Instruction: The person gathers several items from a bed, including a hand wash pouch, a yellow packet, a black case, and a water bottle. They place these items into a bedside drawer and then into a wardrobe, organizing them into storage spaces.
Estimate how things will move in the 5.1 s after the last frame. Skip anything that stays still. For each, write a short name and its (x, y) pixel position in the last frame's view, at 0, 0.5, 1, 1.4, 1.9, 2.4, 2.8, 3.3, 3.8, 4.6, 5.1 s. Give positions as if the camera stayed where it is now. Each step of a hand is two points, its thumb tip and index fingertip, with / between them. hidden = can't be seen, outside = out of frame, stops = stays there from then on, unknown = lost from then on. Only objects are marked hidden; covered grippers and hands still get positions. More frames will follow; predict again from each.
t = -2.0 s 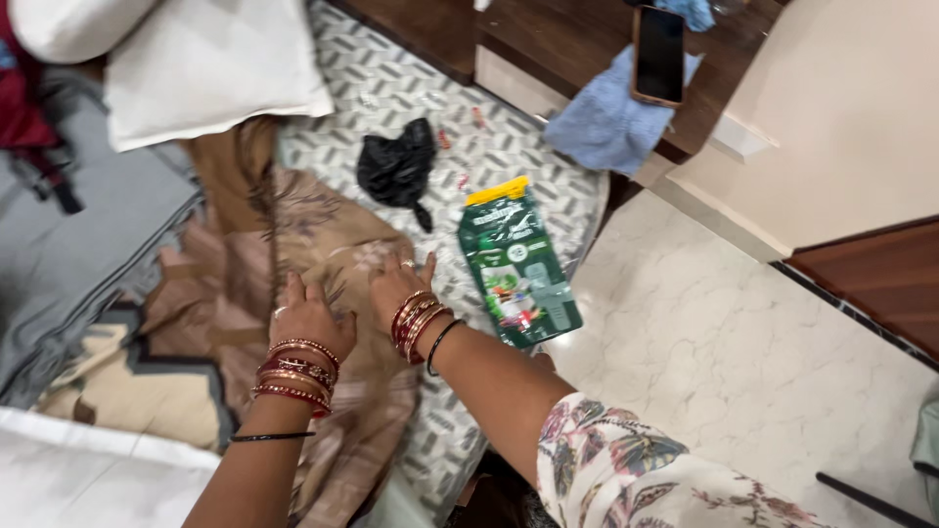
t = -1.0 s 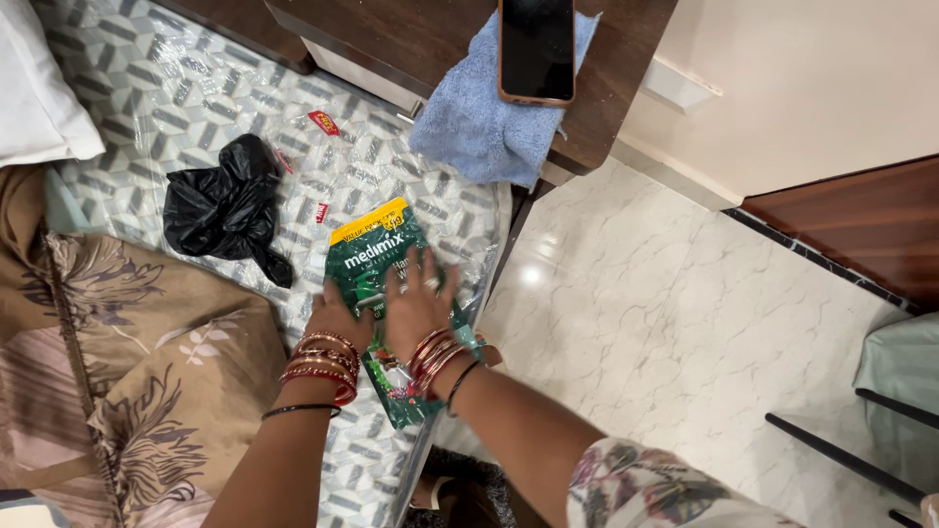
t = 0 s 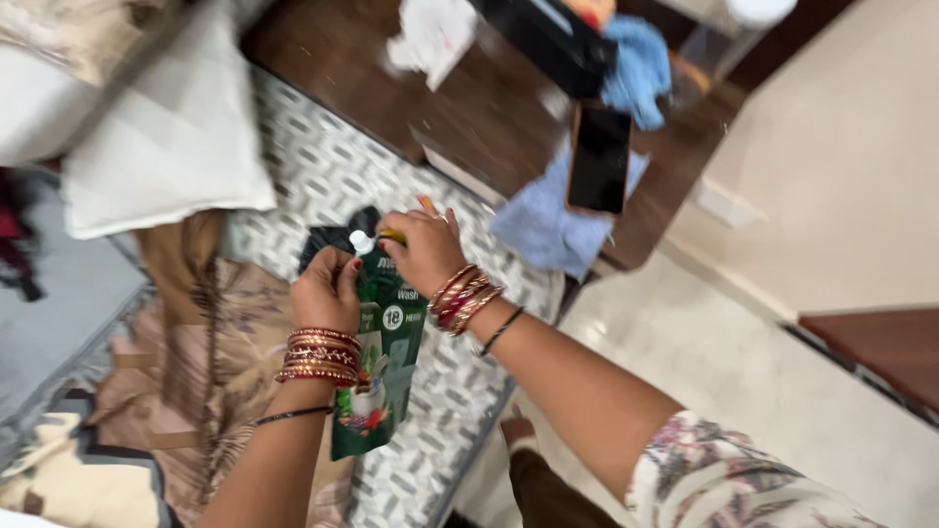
green Medimix hand wash pouch: (379, 345) (121, 398) hidden hidden hidden outside outside outside outside outside outside
left hand: (354, 259)/(349, 270) (164, 191)/(123, 178) outside outside outside outside outside outside outside outside outside
right hand: (386, 244)/(384, 231) (126, 167)/(113, 142) outside outside outside outside outside outside outside outside outside

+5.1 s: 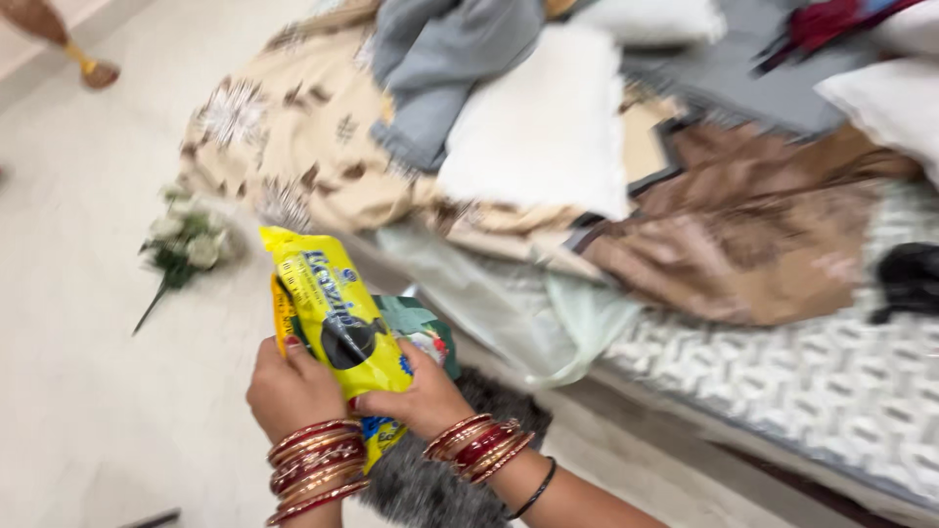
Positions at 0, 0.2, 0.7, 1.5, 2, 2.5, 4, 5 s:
green Medimix hand wash pouch: (411, 330) (342, 346) (926, 188) outside outside (902, 257) outside outside
yellow Ecozip packet: (340, 330) (379, 301) (634, 184) (834, 219) (873, 210) (813, 293) (724, 312) (728, 319)
left hand: (294, 339)/(300, 350) (364, 336)/(355, 348) outside/(801, 251) outside outside outside/(916, 210) outside outside
right hand: (357, 409)/(359, 354) (431, 445)/(430, 363) outside outside outside outside (900, 318)/(926, 316) (912, 322)/outside

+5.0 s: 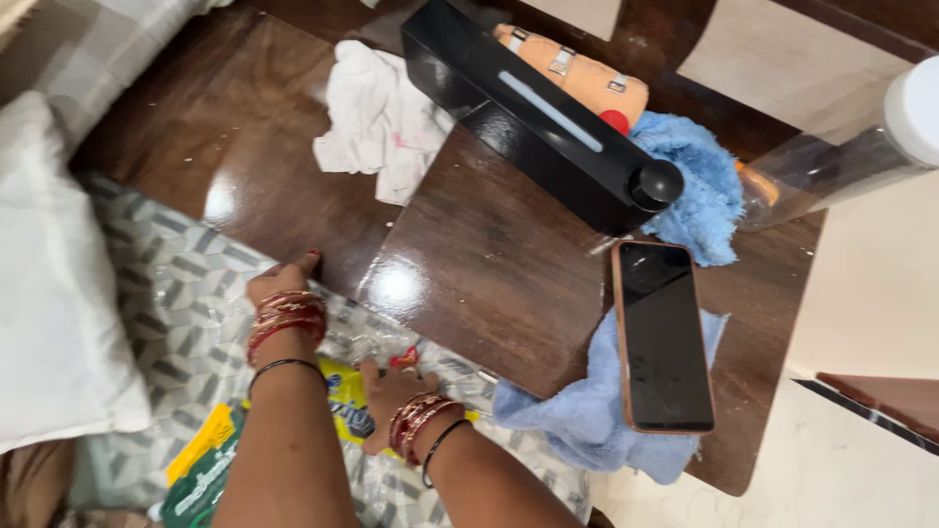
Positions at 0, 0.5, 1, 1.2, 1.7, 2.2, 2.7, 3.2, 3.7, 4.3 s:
green Medimix hand wash pouch: (210, 484) (210, 484) (210, 484) (210, 484) (210, 484) outside outside outside stops
yellow Ecozip packet: (352, 408) (346, 405) (338, 379) (338, 370) (356, 375) (348, 459) outside outside hidden hidden
long black case: (540, 117) (540, 117) (540, 117) (540, 117) (540, 117) (540, 117) (540, 117) (540, 117) (540, 117) (509, 167)
left hand: (309, 250)/(292, 270) (295, 256)/(286, 262) (279, 383)/(261, 378) (267, 400)/(241, 402) (277, 486)/(222, 473) outside outside outside outside (423, 31)/outside
right hand: (368, 458)/(369, 370) (363, 458)/(367, 375) (358, 442)/(360, 356) (350, 442)/(358, 358) (367, 484)/(381, 409) outside/(348, 515) outside outside (82, 518)/outside (586, 55)/(548, 24)

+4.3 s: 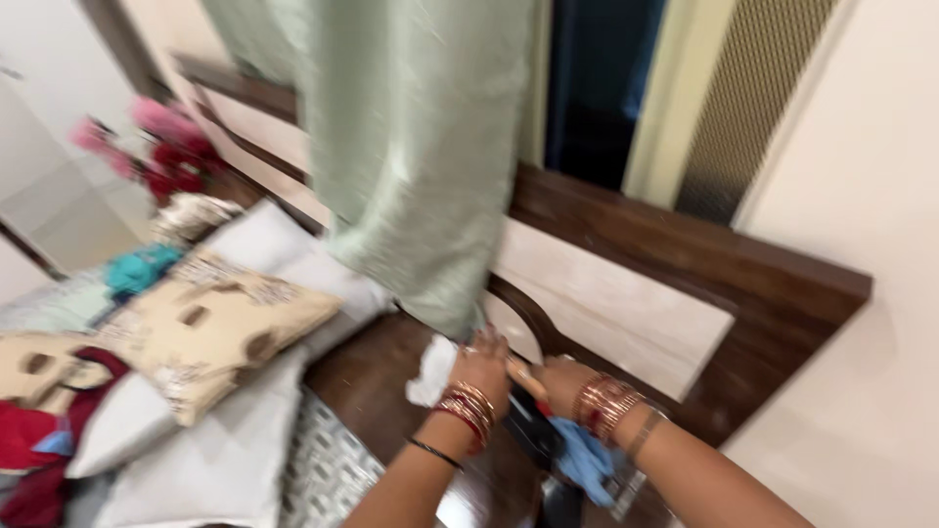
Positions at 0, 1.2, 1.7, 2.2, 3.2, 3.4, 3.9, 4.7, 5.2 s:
long black case: (528, 425) (404, 420) outside outside hidden hidden hidden hidden hidden
peach crepe bandage roll: (525, 378) (525, 378) (525, 378) (525, 378) (525, 378) (525, 378) (538, 360) (527, 358) (478, 372)
left hand: (499, 385)/(498, 334) (415, 433)/(408, 397) outside outside (498, 382)/(506, 350) (499, 382)/(507, 345) (507, 417)/(516, 379) (498, 417)/(499, 382) (466, 379)/(454, 388)
right hand: (546, 398)/(539, 385) (412, 478)/(434, 420) outside outside (544, 384)/(521, 365) (544, 385)/(529, 354) (537, 385)/(539, 381) (533, 385)/(532, 360) (496, 390)/(492, 373)

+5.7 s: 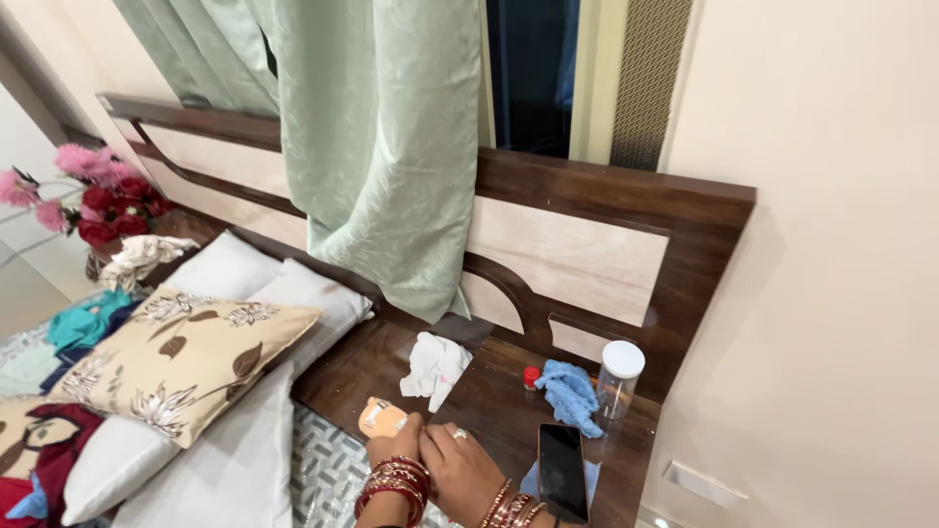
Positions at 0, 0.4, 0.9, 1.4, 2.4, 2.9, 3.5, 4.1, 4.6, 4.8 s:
peach crepe bandage roll: (390, 422) (454, 454) (517, 468) (532, 454) outside outside outside (548, 473) (559, 478) (543, 491)
smartphone in a brown case: (562, 471) (562, 471) (550, 464) (564, 448) outside outside outside stops
lavender-blue cloth: (534, 481) (534, 481) (534, 481) (534, 481) (398, 504) (353, 499) stops
fluffy bright blue cloth: (569, 395) (569, 395) (569, 395) (569, 395) (569, 395) (569, 395) (569, 395) (569, 395) (546, 363) (507, 406)
left hand: (417, 416)/(412, 439) (481, 469)/(439, 463) (520, 480)/(491, 468) (540, 458)/(511, 452) outside/(316, 511) outside/(315, 519) (470, 499)/(485, 493) (546, 401)/(563, 366) (569, 401)/(568, 389) (530, 457)/(539, 446)
right hand: (429, 480)/(419, 430) outside/(488, 497) outside/(530, 482) (543, 492)/(546, 486) outside outside outside (532, 470)/(565, 468) (544, 474)/(574, 473) (526, 488)/(564, 486)

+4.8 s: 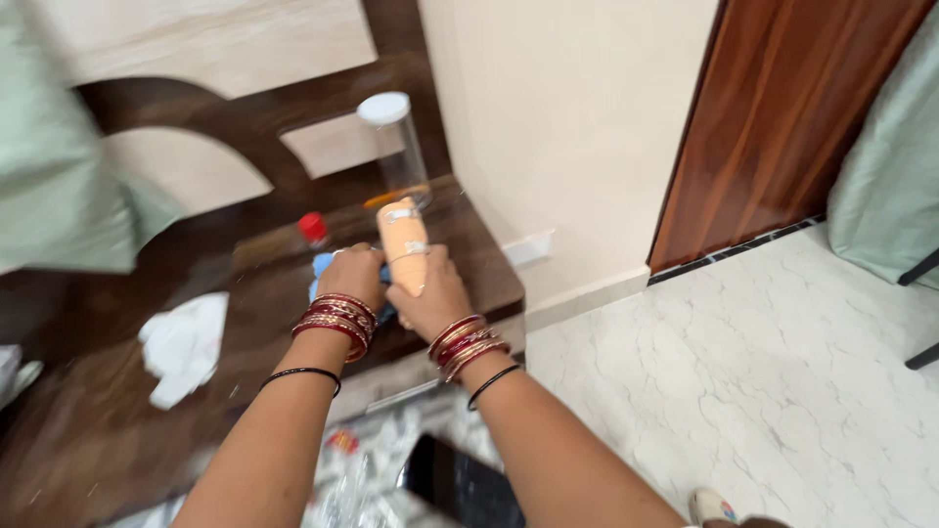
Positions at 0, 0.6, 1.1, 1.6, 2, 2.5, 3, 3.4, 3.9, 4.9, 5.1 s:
peach crepe bandage roll: (405, 249) outside outside stops
fluffy bright blue cloth: (329, 274) outside outside stops
clear jar with white lid: (396, 150) (396, 150) (396, 150) (396, 150) (396, 150) (400, 152) (381, 168) (298, 271) outside outside outside
small red-capped bottle: (314, 232) (314, 232) (314, 232) (314, 232) (314, 232) hidden hidden hidden outside outside hidden
left hand: (381, 276)/(382, 261) outside outside (304, 294)/(249, 254) (372, 266)/(310, 183) (378, 259)/(337, 195) (367, 262)/(323, 224) (246, 381)/(254, 369) outside outside (257, 520)/(229, 471)
right hand: (393, 285)/(426, 257) outside outside (404, 283)/(411, 255) (406, 237)/(485, 165) (396, 210)/(433, 168) (378, 217)/(409, 189) (302, 343)/(336, 295) outside outside outside/(317, 499)

